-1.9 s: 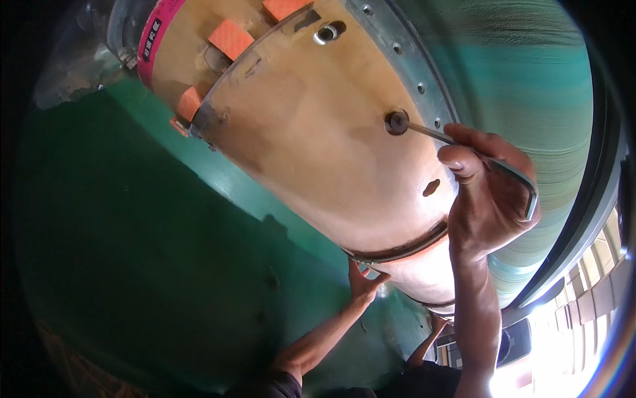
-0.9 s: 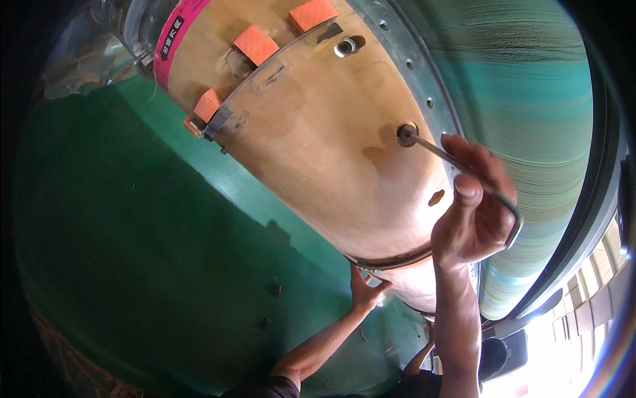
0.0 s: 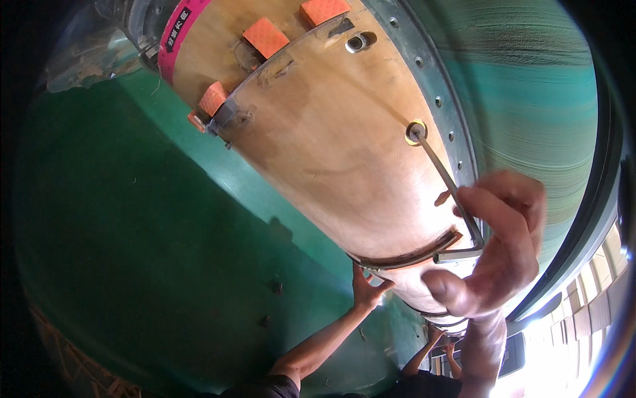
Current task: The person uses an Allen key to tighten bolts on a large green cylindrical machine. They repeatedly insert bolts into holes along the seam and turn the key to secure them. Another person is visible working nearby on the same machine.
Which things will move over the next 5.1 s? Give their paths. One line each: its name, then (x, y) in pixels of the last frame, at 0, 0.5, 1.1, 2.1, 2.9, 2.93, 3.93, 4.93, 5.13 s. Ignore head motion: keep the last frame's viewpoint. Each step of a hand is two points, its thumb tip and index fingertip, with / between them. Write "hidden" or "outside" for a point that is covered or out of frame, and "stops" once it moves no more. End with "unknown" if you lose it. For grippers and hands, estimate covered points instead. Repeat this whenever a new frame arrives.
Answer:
silver L-shaped Allen key: (452, 189) (470, 167) (491, 106) (433, 134) (464, 157) (459, 180) (429, 127) (427, 160) (426, 156)
dark countersunk hex-socket bolt: (416, 132) (411, 130) (412, 127) (417, 131) (433, 144) (437, 150) (415, 127) (419, 137) (410, 127)
left hand: (395, 285)/(359, 252) (394, 283)/(359, 251) (392, 283)/(357, 251) (395, 286)/(359, 253) (404, 296)/(373, 264) (397, 290)/(365, 257) (392, 282)/(357, 253) (395, 285)/(361, 256) (392, 280)/(359, 252)
right hand: (415, 279)/(461, 192) (543, 173)/(499, 160) (541, 211)/(523, 180) (445, 142)/(447, 133) (465, 156)/(465, 158) (450, 156)/(442, 158) (444, 131)/(447, 129) (414, 163)/(377, 195) (447, 141)/(408, 146)

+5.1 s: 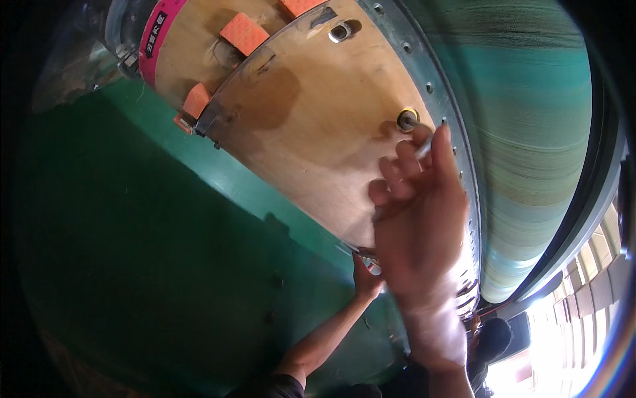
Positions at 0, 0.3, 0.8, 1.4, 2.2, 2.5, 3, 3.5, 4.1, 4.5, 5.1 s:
silver L-shaped Allen key: (424, 147) (434, 155) (427, 125) (414, 126) (425, 126) (422, 122) (448, 110) (439, 145) (424, 151) (453, 144) (389, 302)
dark countersunk hex-socket bolt: (407, 119) (414, 125) (412, 121) (410, 124) (414, 122) (413, 120) (411, 118) (414, 127) (404, 115) (435, 123) (435, 123)
left hand: (395, 270)/(360, 244) (396, 274)/(358, 245) (396, 273)/(359, 244) (396, 271)/(360, 244) (395, 273)/(359, 245) (395, 272)/(358, 245) (396, 275)/(359, 246) (394, 272)/(359, 246) (401, 290)/(388, 279) (352, 334)/(352, 319) (338, 339)/(335, 331)
right hand: (445, 132)/(406, 138) (448, 157)/(426, 158) (440, 133)/(437, 122) (438, 115)/(426, 109) (440, 129)/(436, 117) (438, 124)/(434, 114) (447, 124)/(462, 114) (439, 144)/(458, 157) (410, 137)/(434, 154) (455, 142)/(456, 161) (392, 299)/(382, 302)

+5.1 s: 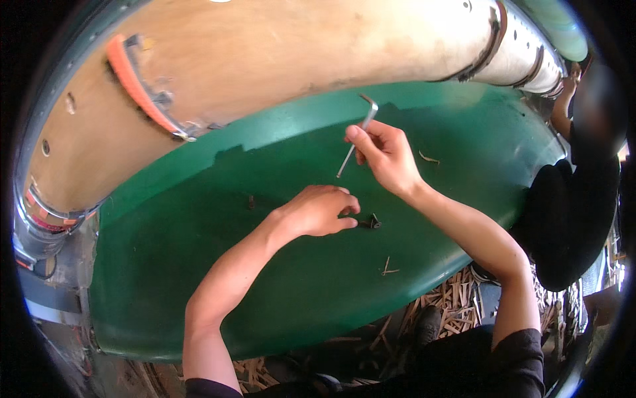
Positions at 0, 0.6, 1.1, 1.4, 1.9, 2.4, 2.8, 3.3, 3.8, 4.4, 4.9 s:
silver L-shaped Allen key: (356, 139) (441, 193) (470, 185) (475, 183) (499, 162) (519, 58) (520, 37) (517, 39) (521, 35) stops
dark countersunk hex-socket bolt: (370, 223) (393, 199) (419, 180) (432, 176) (462, 146) (466, 17) (466, 12) (467, 14) (466, 12) stops
left hand: (351, 223)/(348, 213) (385, 204)/(389, 193) (415, 185)/(417, 175) (425, 183)/(429, 171) (458, 146)/(460, 144) (464, 20)/(484, 21) (468, 13)/(487, 12) (486, 19)/(494, 22) (484, 13)/(495, 21) (482, 16)/(489, 12) (479, 8)/(491, 14)
right hand: (351, 134)/(350, 145) (447, 190)/(436, 192) (474, 188)/(470, 187) (480, 184)/(474, 185) (512, 170)/(496, 163) (530, 67)/(516, 50) (527, 40)/(512, 30) (540, 41)/(519, 40) (545, 45)/(542, 50) (546, 36)/(535, 37) (543, 35)/(534, 29)

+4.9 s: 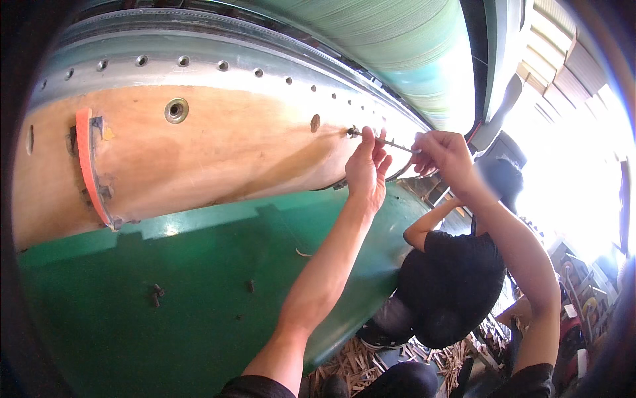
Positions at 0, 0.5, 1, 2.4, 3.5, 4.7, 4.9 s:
right hand: (418, 148)/(412, 143) (413, 148)/(407, 154) (411, 155)/(408, 152) (415, 142)/(405, 145) (407, 155)/(403, 146) (412, 128)/(412, 156) (415, 143)/(408, 168)

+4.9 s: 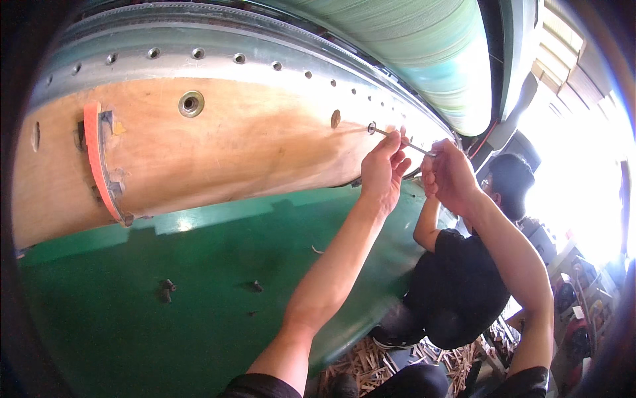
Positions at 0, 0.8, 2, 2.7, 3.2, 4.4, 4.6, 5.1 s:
silver L-shaped Allen key: (411, 146) (411, 146) hidden (338, 253) (384, 136) (379, 132) (380, 143) (379, 140)
left hand: (393, 131)/(402, 130) (394, 133)/(402, 131) (378, 197)/(374, 199) (321, 164)/(320, 158) (322, 168)/(321, 166) (307, 179)/(309, 177) (304, 179)/(304, 177) (319, 173)/(318, 172)
right hand: (434, 139)/(427, 165) (431, 156)/(438, 172) (324, 286)/(314, 273) (350, 261)/(348, 255) (393, 149)/(390, 142) (377, 140)/(364, 156) (380, 142)/(357, 153) (375, 140)/(359, 148)

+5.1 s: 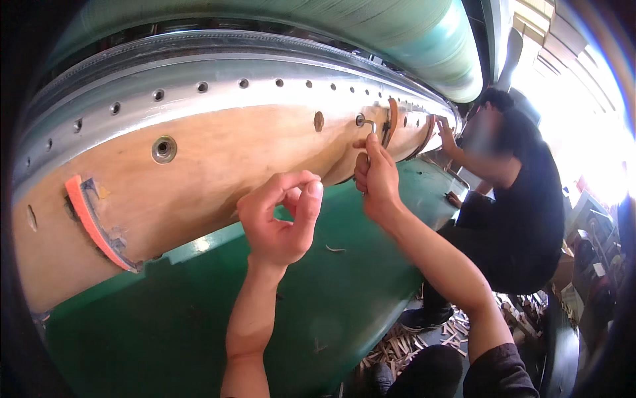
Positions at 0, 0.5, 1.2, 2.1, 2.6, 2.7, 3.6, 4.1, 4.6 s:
silver L-shaped Allen key: (374, 132) (373, 125) (373, 123) (373, 119) (380, 124) (383, 124) (347, 284) (335, 293) (333, 293)
left hand: (314, 185)/(313, 184) (314, 192)/(313, 192) (315, 197)/(314, 198) (312, 201)/(310, 197) (313, 203)/(313, 201) (324, 208)/(323, 207) (262, 309)/(260, 306) (327, 364)/(319, 358) (321, 359)/(317, 357)
right hand: (370, 133)/(355, 144) (378, 130)/(374, 129) (387, 125)/(377, 120) (373, 123)/(388, 120) (369, 124)/(378, 127) (383, 109)/(390, 111) (350, 280)/(348, 287) (342, 291)/(341, 293) (341, 293)/(339, 294)

